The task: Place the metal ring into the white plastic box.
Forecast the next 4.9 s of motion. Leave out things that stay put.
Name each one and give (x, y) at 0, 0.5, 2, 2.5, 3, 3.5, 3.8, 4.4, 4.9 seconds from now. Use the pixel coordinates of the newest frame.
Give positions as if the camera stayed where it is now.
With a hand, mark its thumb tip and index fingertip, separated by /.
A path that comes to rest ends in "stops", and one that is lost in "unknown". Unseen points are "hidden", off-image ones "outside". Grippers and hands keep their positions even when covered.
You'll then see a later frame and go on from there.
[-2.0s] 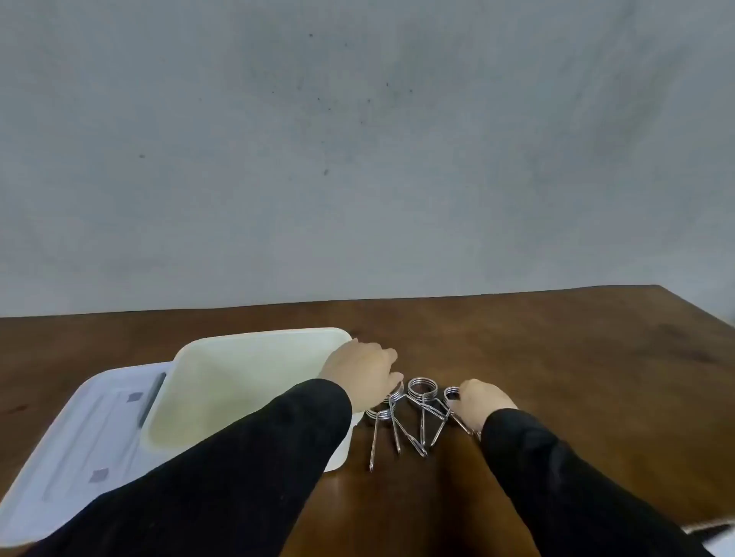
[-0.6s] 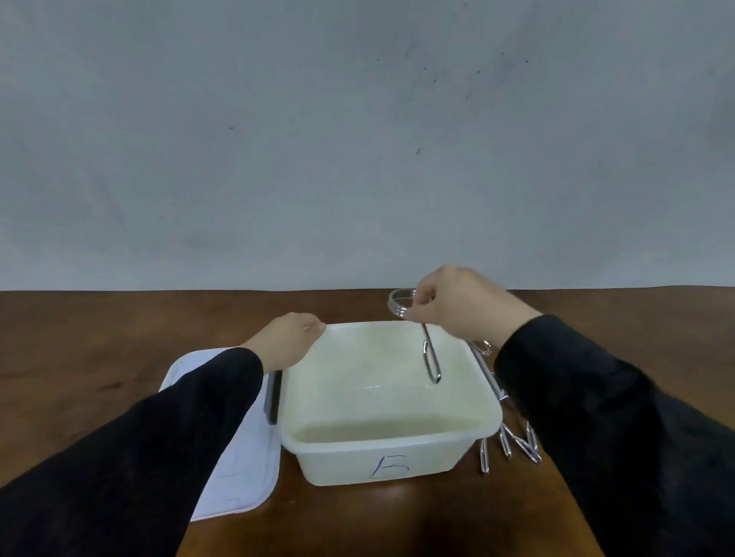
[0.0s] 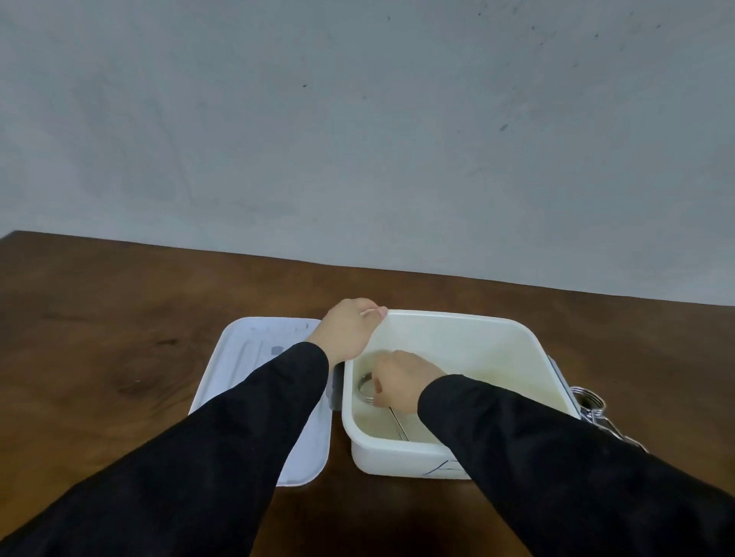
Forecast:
metal spring ring clip: (589, 407) (589, 407) (601, 346) (423, 353) (375, 393) stops
left hand: (381, 304)/(382, 313) (382, 306)/(382, 322) (383, 306)/(385, 319) (380, 307)/(379, 323) (378, 307)/(377, 324) (378, 307)/(377, 321) (378, 307)/(378, 320) (456, 288)/(454, 291) (417, 312)/(411, 316)
right hand: (378, 394)/(379, 393) (405, 320)/(420, 340) (594, 356)/(595, 357) (418, 367)/(432, 353) (379, 395)/(382, 377) (370, 405)/(378, 374) (371, 403)/(381, 372) (445, 323)/(451, 339) (560, 388)/(559, 373)

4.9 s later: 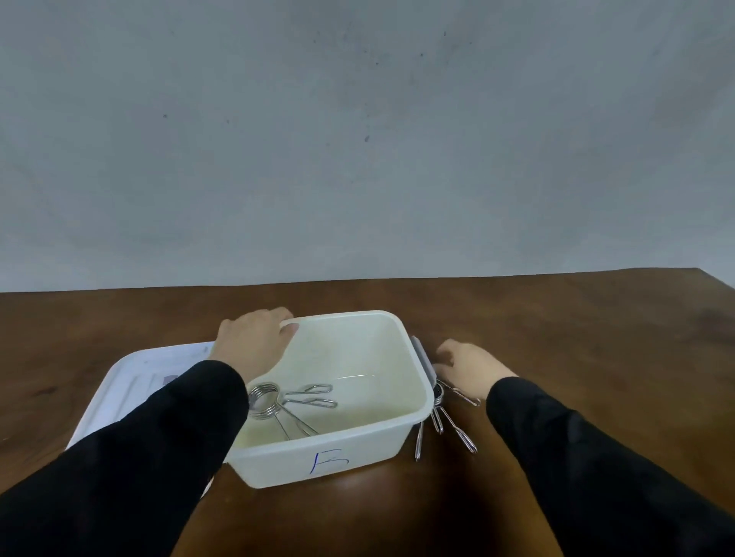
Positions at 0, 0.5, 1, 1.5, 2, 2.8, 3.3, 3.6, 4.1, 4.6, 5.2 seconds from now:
metal spring ring clip: (443, 385) (433, 395) (434, 322) (341, 360) (347, 391) stops
metal spring ring clip: (432, 411) (432, 411) (432, 411) (432, 411) (432, 411) (427, 416) (455, 356) (379, 284) (333, 380) (334, 384) (309, 383)
left hand: (289, 318)/(290, 323) (271, 316)/(263, 339) (267, 317)/(263, 338) (265, 317)/(264, 334) (262, 316)/(263, 330) (261, 318)/(256, 341) (261, 319)/(258, 341) (262, 318)/(260, 336) (260, 316)/(259, 334) (259, 317)/(257, 334) (182, 450)/(183, 448)
right hand: (435, 367)/(439, 353) (428, 377)/(426, 386) (435, 321)/(443, 332) (341, 360)/(357, 365) (345, 389)/(359, 388) (427, 389)/(425, 395) (454, 357)/(467, 376) (380, 289)/(398, 299) (341, 383)/(349, 378) (332, 388)/(353, 380) (259, 416)/(296, 434)

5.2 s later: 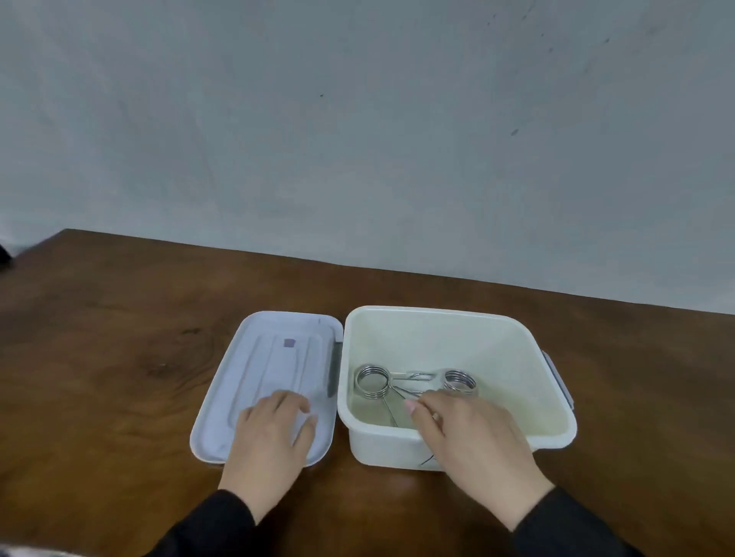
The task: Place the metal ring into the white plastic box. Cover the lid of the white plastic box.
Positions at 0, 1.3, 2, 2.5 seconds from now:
white plastic box lid: (273, 385) (437, 345) (428, 355) (422, 354)
left hand: (313, 413)/(313, 411) (373, 301)/(372, 301) (375, 323)/(338, 323) (364, 339)/(348, 318)
right hand: (410, 401)/(437, 428) (557, 354)/(549, 353) (542, 362)/(534, 378) (530, 368)/(524, 357)

